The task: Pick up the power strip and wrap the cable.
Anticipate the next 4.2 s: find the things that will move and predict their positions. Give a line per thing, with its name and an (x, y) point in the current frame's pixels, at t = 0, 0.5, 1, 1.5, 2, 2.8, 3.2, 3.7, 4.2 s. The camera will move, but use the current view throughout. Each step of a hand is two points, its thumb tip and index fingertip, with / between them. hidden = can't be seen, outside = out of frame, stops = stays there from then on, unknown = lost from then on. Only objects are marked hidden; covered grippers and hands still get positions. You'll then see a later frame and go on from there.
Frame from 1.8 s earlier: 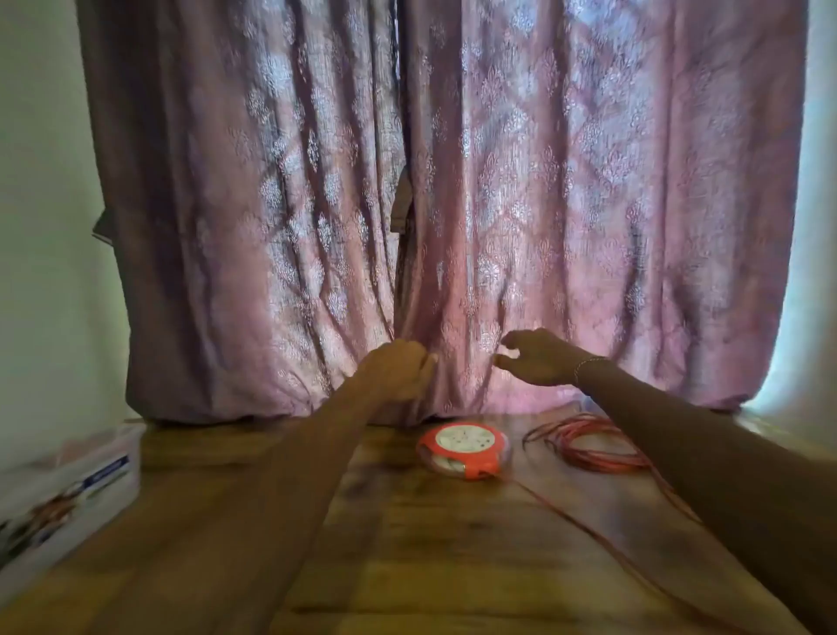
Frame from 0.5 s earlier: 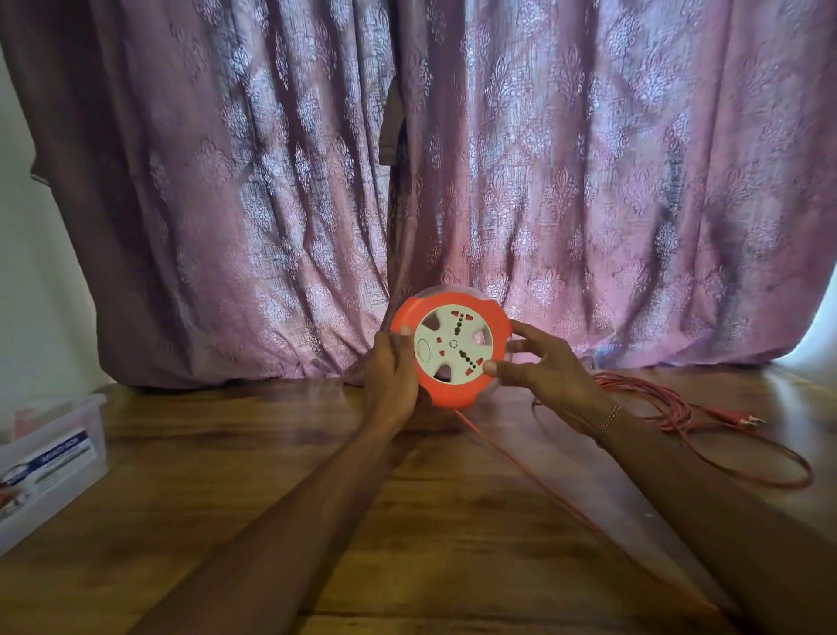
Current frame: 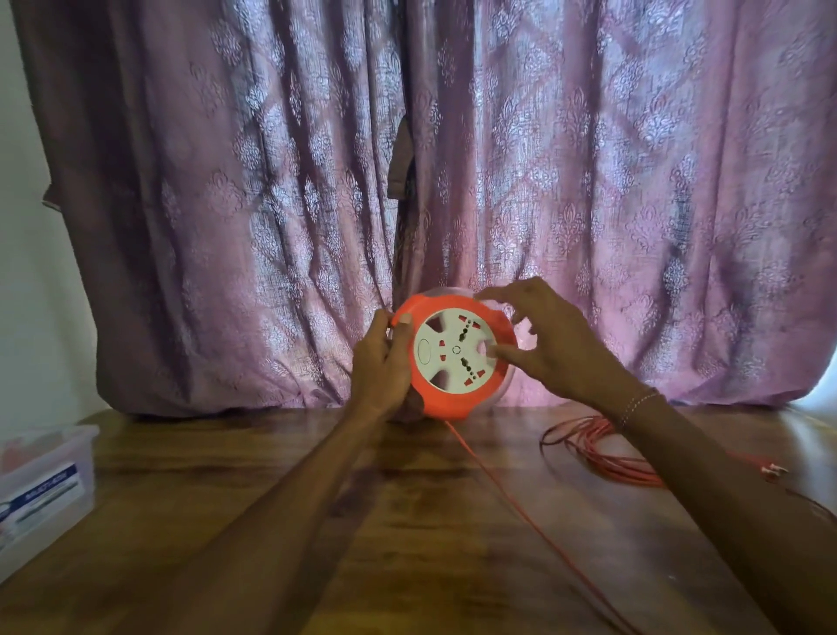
round orange and white power strip reel with cable: (456, 351) (465, 348) (462, 338) (463, 340) (457, 333) (462, 335) (457, 331) (457, 322) (451, 317)
left hand: (408, 313)/(402, 341) (420, 305)/(414, 332) (414, 299)/(410, 326) (414, 299)/(410, 327) (407, 294)/(409, 320) (408, 295)/(409, 321) (400, 298)/(406, 322) (397, 297)/(404, 321) (394, 291)/(402, 317)
right hand: (486, 352)/(478, 295) (481, 379)/(443, 378) (436, 359)/(451, 305) (486, 366)/(432, 359) (435, 346)/(453, 301) (445, 353)/(445, 305) (478, 337)/(442, 335) (457, 347)/(430, 305) (486, 345)/(439, 334)

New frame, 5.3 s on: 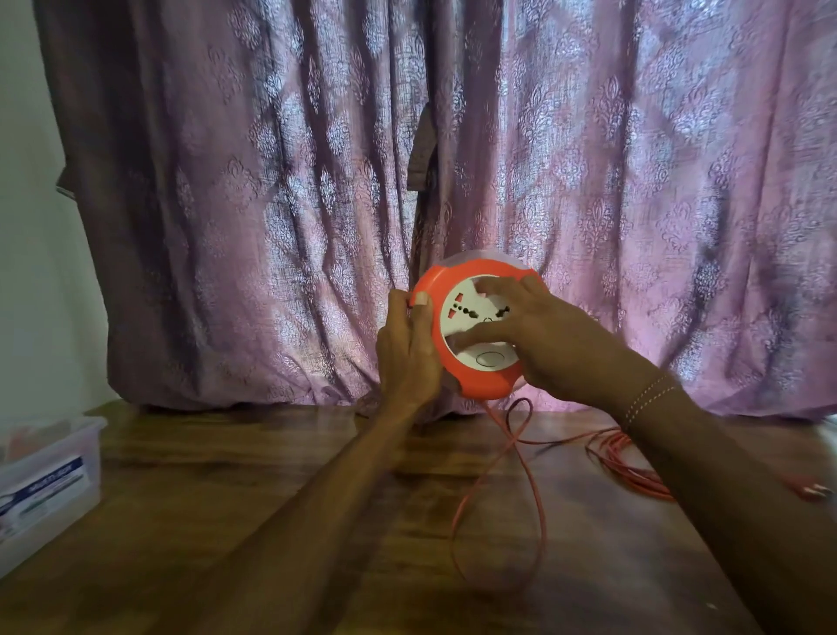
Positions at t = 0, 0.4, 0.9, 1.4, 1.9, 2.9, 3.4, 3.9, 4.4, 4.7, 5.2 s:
round orange and white power strip reel with cable: (485, 322) (487, 326) (472, 316) (463, 311) (421, 296) (480, 325) (494, 333) (487, 326) (492, 316) (488, 310) (492, 318)
left hand: (421, 292)/(427, 317) (421, 295)/(424, 319) (405, 290)/(414, 312) (395, 288)/(404, 309) (353, 283)/(364, 303) (418, 286)/(421, 313) (436, 294)/(434, 316) (426, 288)/(428, 314) (424, 282)/(426, 309) (420, 276)/(424, 307) (425, 280)/(429, 304)
right hand: (514, 357)/(454, 341) (463, 355)/(469, 292) (524, 360)/(558, 373) (508, 395)/(494, 398) (531, 498)/(545, 495) (514, 356)/(458, 348) (482, 363)/(464, 307) (510, 343)/(469, 334) (477, 343)/(461, 289) (474, 317)/(488, 271) (506, 350)/(453, 325)

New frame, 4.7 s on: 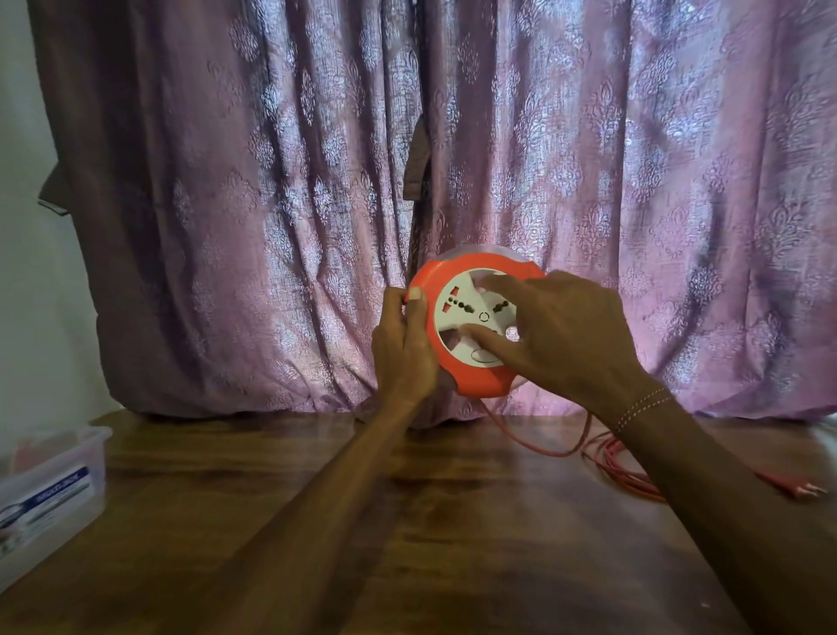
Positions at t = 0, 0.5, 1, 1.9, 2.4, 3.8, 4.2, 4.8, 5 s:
right hand: (469, 326)/(482, 281) (501, 356)/(449, 333) (465, 332)/(485, 285) (457, 338)/(482, 284) (515, 355)/(453, 339) (468, 350)/(468, 291) (474, 325)/(477, 292) (487, 351)/(469, 295) (463, 352)/(504, 286)

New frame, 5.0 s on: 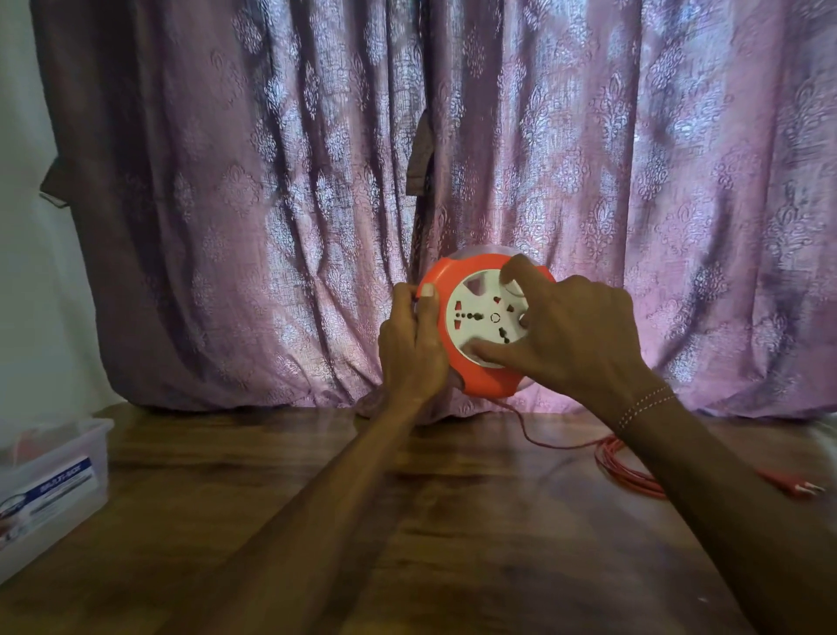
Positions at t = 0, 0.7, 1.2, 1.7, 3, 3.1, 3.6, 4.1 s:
right hand: (467, 348)/(508, 282) (520, 353)/(464, 346) (460, 333)/(487, 282) (517, 356)/(457, 341) (537, 352)/(466, 346) (526, 353)/(462, 348) (464, 335)/(474, 271) (519, 334)/(468, 321)

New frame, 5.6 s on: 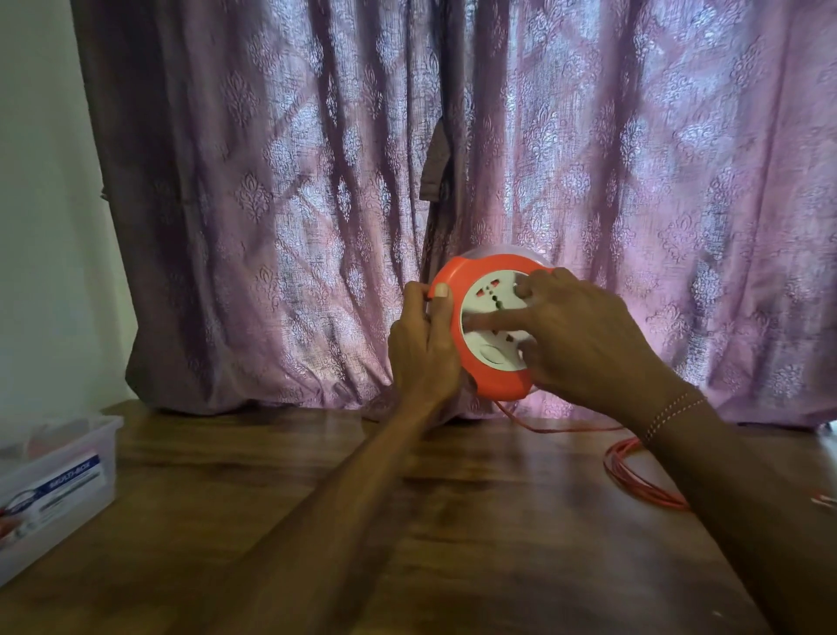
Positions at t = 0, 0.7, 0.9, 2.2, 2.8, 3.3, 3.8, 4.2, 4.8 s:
right hand: (518, 351)/(470, 320) (531, 340)/(479, 336) (524, 345)/(473, 336) (511, 355)/(471, 327) (526, 345)/(482, 335) (503, 358)/(475, 317) (514, 340)/(489, 328) (519, 362)/(470, 339) (500, 339)/(492, 313)

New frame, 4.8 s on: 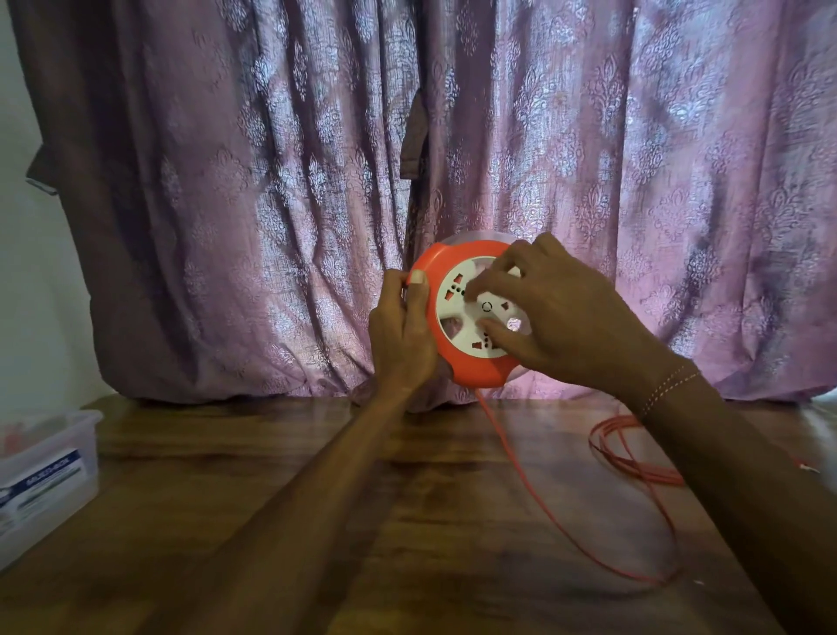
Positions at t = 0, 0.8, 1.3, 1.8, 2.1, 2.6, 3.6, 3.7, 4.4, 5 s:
right hand: (482, 320)/(475, 294) (456, 316)/(488, 266) (513, 339)/(454, 328) (460, 328)/(480, 266) (496, 323)/(473, 322) (476, 336)/(463, 283) (469, 336)/(472, 276) (462, 330)/(484, 270) (515, 335)/(457, 325) (462, 327)/(487, 268)

